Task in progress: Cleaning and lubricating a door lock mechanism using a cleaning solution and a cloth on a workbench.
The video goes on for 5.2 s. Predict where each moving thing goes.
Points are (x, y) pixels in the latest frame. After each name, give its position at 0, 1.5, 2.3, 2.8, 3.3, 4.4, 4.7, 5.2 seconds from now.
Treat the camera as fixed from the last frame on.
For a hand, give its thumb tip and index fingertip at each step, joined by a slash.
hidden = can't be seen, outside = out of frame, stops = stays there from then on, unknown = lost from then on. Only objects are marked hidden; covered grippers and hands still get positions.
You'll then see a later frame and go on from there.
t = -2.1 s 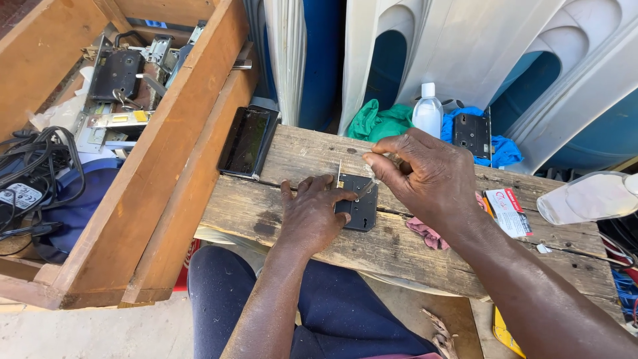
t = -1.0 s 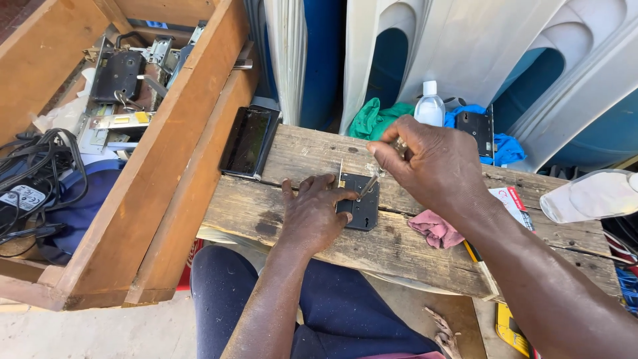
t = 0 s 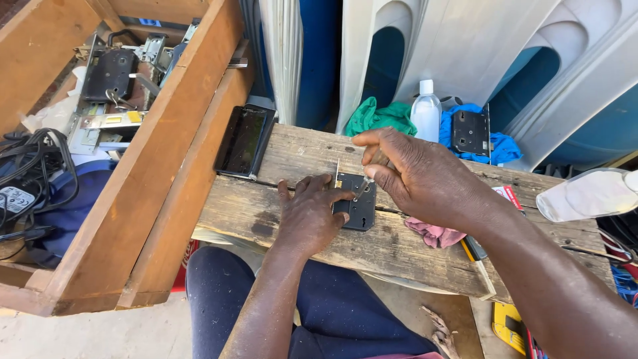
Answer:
black mortise lock with brass latch: (356, 201) (355, 202) (356, 201) (357, 201) (355, 201) (363, 199) (358, 204) (343, 207)
clear-handled screwdriver: (368, 181) (239, 186) (287, 109) (382, 130) (397, 120) (449, 128) (448, 140) (411, 167)
left hand: (346, 217)/(353, 197) (348, 219)/(353, 199) (354, 219)/(325, 187) (372, 231)/(332, 183) (374, 231)/(329, 183) (368, 232)/(346, 194) (350, 218)/(339, 191) (315, 203)/(323, 188)
right hand: (369, 167)/(360, 139) (389, 181)/(393, 180) (407, 147)/(403, 134) (378, 190)/(379, 177) (378, 193)/(381, 178) (383, 193)/(386, 178) (380, 197)/(383, 178) (372, 210)/(381, 188)

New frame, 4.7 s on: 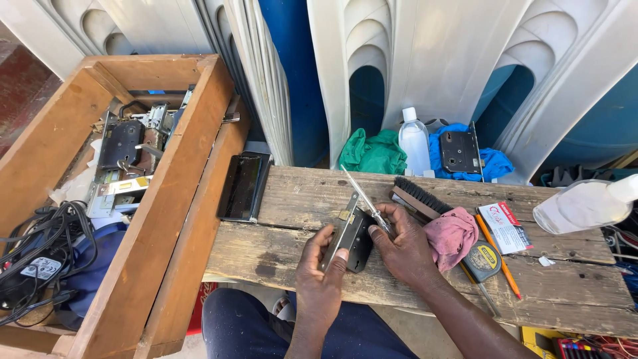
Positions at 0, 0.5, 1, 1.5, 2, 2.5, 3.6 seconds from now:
black mortise lock with brass latch: (351, 237) (336, 243) (329, 251) (331, 253) (318, 245) (323, 249) (333, 263)
clear-handled screwdriver: (371, 205) (375, 204) (371, 204) (371, 211) (384, 236) (373, 246) (373, 246)
pink cloth: (452, 237) (452, 237) (452, 237) (452, 237) (452, 237) (442, 241) (339, 238)
left hand: (343, 253)/(331, 227) (308, 242)/(316, 226) (297, 243)/(317, 230) (306, 245)/(319, 233) (289, 243)/(300, 227) (294, 249)/(302, 228) (316, 253)/(325, 235)
right hand: (372, 228)/(373, 209) (365, 242)/(371, 219) (358, 245)/(364, 221) (358, 247)/(364, 228) (381, 253)/(380, 236) (453, 241)/(436, 226) (335, 239)/(339, 227)

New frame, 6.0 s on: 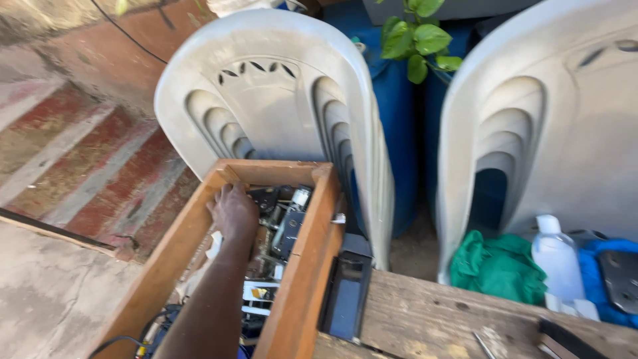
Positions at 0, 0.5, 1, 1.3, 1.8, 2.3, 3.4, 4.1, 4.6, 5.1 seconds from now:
black mortise lock with silver latch: (620, 279) (620, 279) (629, 277) (621, 266) outside outside outside outside stops
clear-handled screwdriver: (490, 354) (490, 354) (490, 354) (490, 354) (490, 354) (490, 354) (490, 354) (490, 354) (490, 354) outside
left hand: (245, 198)/(245, 193) (365, 233)/(358, 225) outside outside outside outside outside outside outside outside

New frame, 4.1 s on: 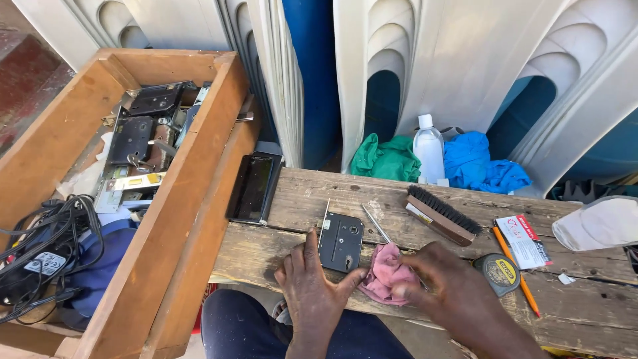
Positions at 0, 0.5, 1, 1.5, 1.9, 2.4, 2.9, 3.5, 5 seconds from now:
clear-handled screwdriver: (387, 239) (387, 239) (397, 232) (369, 217) (365, 217) (354, 213) (346, 211) (335, 208) (360, 217)
pink cloth: (390, 274) (379, 282) stops
left hand: (366, 268)/(310, 230) (358, 270)/(309, 233) (356, 271)/(308, 231) (371, 263)/(328, 223) stops
right hand: (398, 289)/(396, 264) (407, 273)/(415, 256) (414, 258)/(420, 258) (367, 214)/(372, 197) (368, 208)/(372, 198) (348, 205)/(343, 200) (344, 182)/(348, 220) (334, 190)/(333, 193) (355, 209)/(347, 182)

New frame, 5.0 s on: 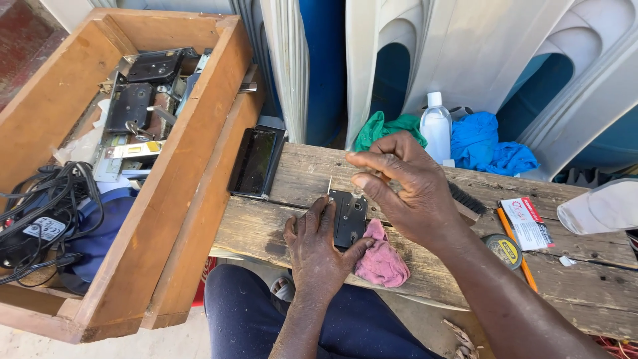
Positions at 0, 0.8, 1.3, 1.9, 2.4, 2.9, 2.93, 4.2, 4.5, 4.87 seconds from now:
clear-handled screwdriver: (366, 188) (355, 189) (368, 197) (385, 201) (441, 230) stops
pink cloth: (381, 258) (381, 258) (381, 258) (381, 258) (373, 204) (391, 214) (408, 209) stops
left hand: (371, 238)/(332, 203) (371, 239)/(332, 203) (371, 238)/(345, 209) (368, 235)/(345, 211) (345, 225)/(348, 211) (336, 226)/(332, 202) (333, 226)/(330, 202) (329, 232)/(332, 209) stops
right hand: (361, 179)/(353, 152) (368, 181)/(339, 163) (374, 185)/(357, 168) (383, 209)/(382, 183) (378, 211)/(367, 196) (368, 237)/(373, 197) (362, 242)/(369, 196) (349, 219)/(348, 218) (349, 217)/(353, 222) (397, 254)/(399, 259)

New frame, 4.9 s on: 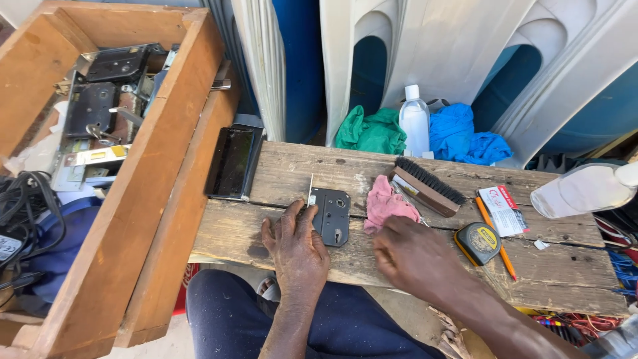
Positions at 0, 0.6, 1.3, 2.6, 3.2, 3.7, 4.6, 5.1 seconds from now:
clear-handled screwdriver: (419, 216) (419, 216) (419, 216) (419, 216) (446, 204) (440, 209) (521, 179) (400, 239)
left hand: (313, 231)/(317, 210) (312, 231)/(320, 210) (309, 228)/(316, 207) (370, 223)/(364, 203) (391, 223)/(397, 204) (392, 222)/(395, 211) (389, 250)/(413, 227) (341, 261)/(339, 186)
right hand: (383, 250)/(385, 255) (399, 218)/(395, 216) (328, 248)/(333, 181) (392, 248)/(396, 234) (438, 215)/(433, 218) (432, 241)/(436, 233) (500, 213)/(484, 204) (386, 252)/(376, 236)

